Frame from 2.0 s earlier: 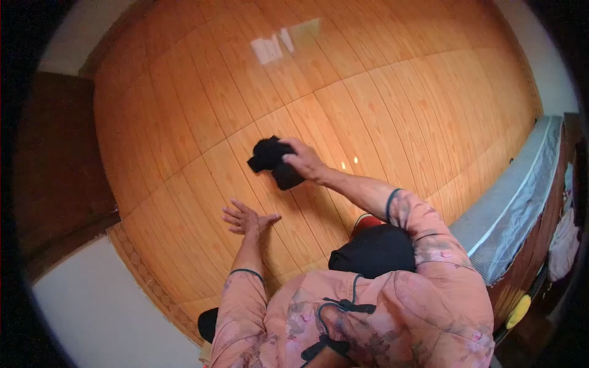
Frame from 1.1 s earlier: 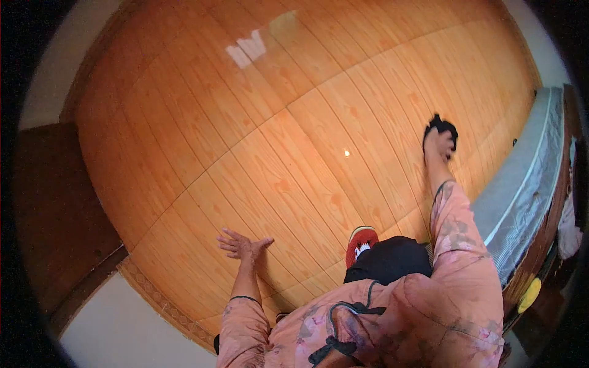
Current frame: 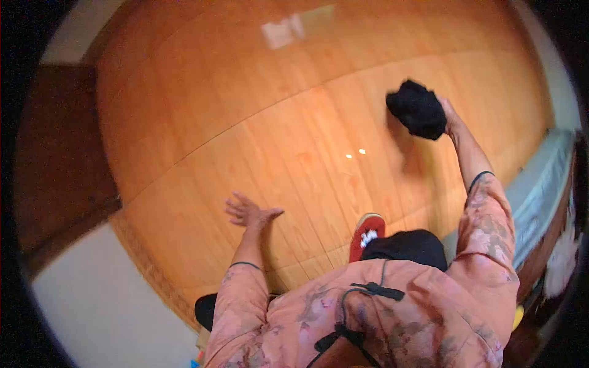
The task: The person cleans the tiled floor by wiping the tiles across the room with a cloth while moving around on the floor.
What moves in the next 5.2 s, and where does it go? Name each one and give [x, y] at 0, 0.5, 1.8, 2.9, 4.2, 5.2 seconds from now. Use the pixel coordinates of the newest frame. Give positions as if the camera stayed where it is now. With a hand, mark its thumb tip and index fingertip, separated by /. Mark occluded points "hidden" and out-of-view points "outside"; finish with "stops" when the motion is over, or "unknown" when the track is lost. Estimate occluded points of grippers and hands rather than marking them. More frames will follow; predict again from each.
black cleaning cloth: [417, 109] [460, 175] [461, 120] [465, 124] [460, 159] [443, 217]
left hand: [280, 213]/[231, 196] [277, 212]/[232, 193] [326, 180]/[310, 144] [396, 108]/[393, 72] [394, 118]/[391, 71] [399, 69]/[394, 42]
right hand: [427, 92]/[416, 97] [450, 164]/[463, 173] [449, 128]/[461, 117] [446, 130]/[463, 117] [447, 153]/[464, 154] [449, 224]/[448, 237]

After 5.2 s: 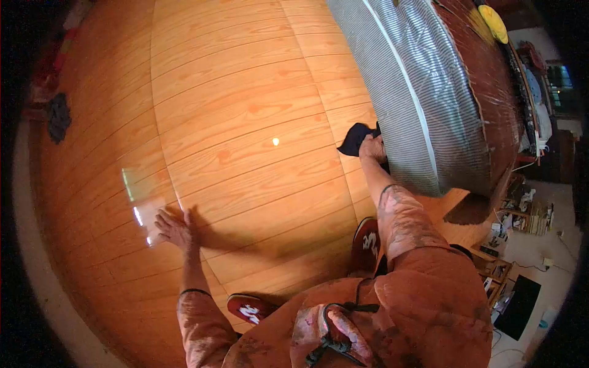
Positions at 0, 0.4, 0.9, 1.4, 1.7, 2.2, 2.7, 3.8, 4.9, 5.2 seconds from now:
black cleaning cloth: [361, 139] [342, 73] [162, 95] [277, 52] [346, 80] [306, 17] [120, 145] [298, 63] [306, 102] [335, 97]
right hand: [371, 134]/[386, 133] [348, 61]/[362, 60] [153, 118]/[146, 104] [291, 71]/[285, 56] [342, 82]/[362, 74] [294, 27]/[297, 12] [128, 163]/[121, 162] [286, 75]/[290, 62] [321, 99]/[314, 84] [331, 114]/[337, 96]

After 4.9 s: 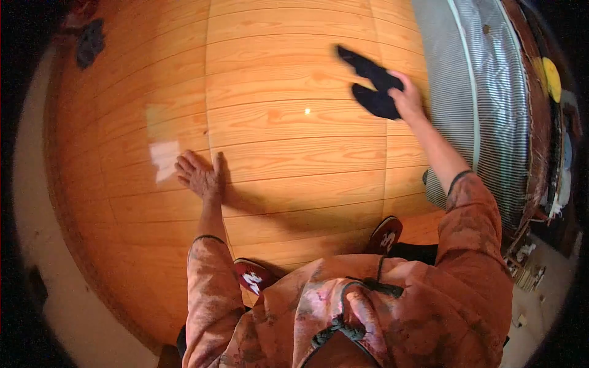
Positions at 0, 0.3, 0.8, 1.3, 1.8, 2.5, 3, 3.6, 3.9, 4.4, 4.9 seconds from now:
black cleaning cloth: [375, 87] [399, 92] [209, 125] [294, 128] [289, 124] [139, 228] [234, 150] [158, 206] [145, 238] [329, 164] [146, 145]
left hand: [219, 155]/[185, 153] [219, 155]/[185, 152] [205, 159]/[178, 159] [223, 159]/[194, 158] [329, 166]/[322, 136] [149, 220]/[138, 223] [238, 178]/[231, 166] [176, 215]/[165, 209] [138, 233]/[134, 231] [335, 198]/[338, 181] [158, 153]/[149, 146]
right hand: [391, 90]/[388, 73] [390, 107]/[400, 90] [226, 140]/[209, 126] [308, 164]/[309, 137] [337, 161]/[347, 145] [335, 161]/[347, 146] [335, 161]/[347, 146] [336, 160]/[347, 145] [335, 160]/[348, 145] [346, 160]/[353, 146] [336, 162]/[348, 145]

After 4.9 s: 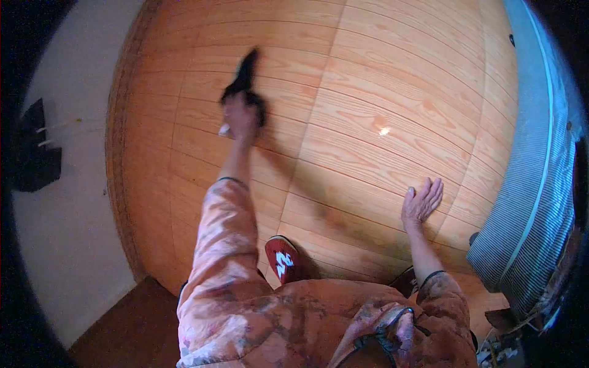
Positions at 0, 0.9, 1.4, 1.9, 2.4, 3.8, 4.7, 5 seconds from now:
black cleaning cloth: [243, 90] [441, 172] [239, 110] [342, 156] [467, 208] [496, 56] [502, 180] [510, 95]
left hand: [252, 103]/[245, 93] [430, 179]/[441, 169] [248, 116]/[236, 111] [336, 139]/[345, 136] [330, 143]/[318, 118] unknown
right hand: [412, 188]/[430, 178] [409, 188]/[429, 181] [411, 189]/[434, 180] [422, 186]/[433, 173] [463, 213]/[476, 205] [503, 47]/[496, 39] [503, 165]/[494, 186] [503, 83]/[509, 96]

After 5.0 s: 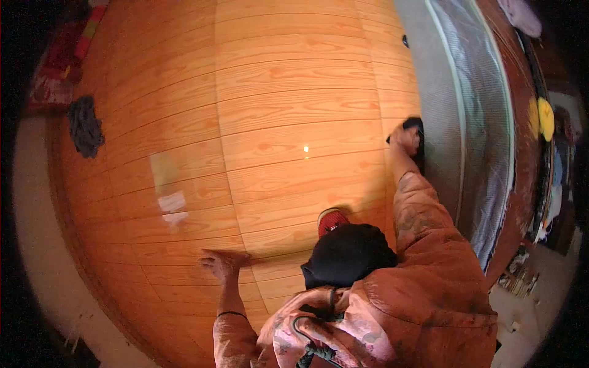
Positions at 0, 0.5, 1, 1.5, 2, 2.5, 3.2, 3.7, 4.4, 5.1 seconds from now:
black cleaning cloth: [412, 132] [178, 143] [263, 130] [318, 112] [230, 148] [407, 145] [312, 23] [134, 167] [142, 172] [151, 230]
right hand: [402, 124]/[412, 131] [187, 172]/[175, 157] [304, 112]/[290, 111] [298, 146]/[302, 111] [254, 170]/[242, 156] [410, 134]/[418, 142] [290, 33]/[301, 17] [154, 198]/[137, 188] [142, 157]/[137, 152] [169, 242]/[153, 236]

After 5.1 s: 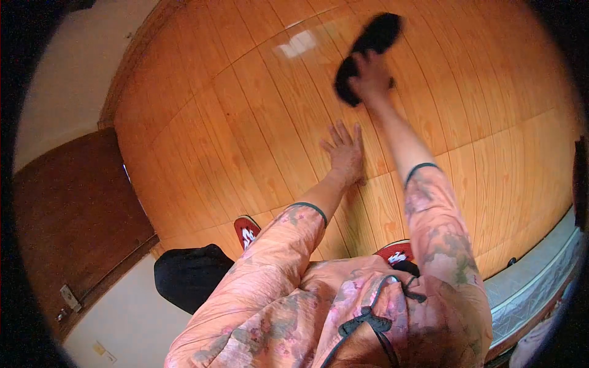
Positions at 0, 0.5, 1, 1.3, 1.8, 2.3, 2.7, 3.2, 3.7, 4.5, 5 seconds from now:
black cleaning cloth: [367, 52] [383, 68] [480, 263] [486, 262] [514, 147] [505, 224] [462, 277] [515, 170] [525, 193] [503, 162] [506, 189]
left hand: [360, 170]/[351, 126] [365, 171]/[357, 128] [360, 176]/[361, 127] [381, 164]/[380, 126] [446, 209]/[468, 174] [447, 205]/[471, 176] [448, 209]/[471, 176] [448, 207]/[471, 176] [447, 205]/[471, 176] [447, 204]/[469, 175] [477, 180]/[476, 156]
right hand: [354, 77]/[357, 54] [401, 62]/[390, 42] [472, 267]/[478, 270] [486, 256]/[485, 263] [497, 154]/[509, 146] [491, 239]/[503, 234] [461, 277]/[456, 288] [500, 164]/[511, 164] [521, 204]/[526, 198] [492, 172]/[500, 162] [492, 202]/[499, 193]

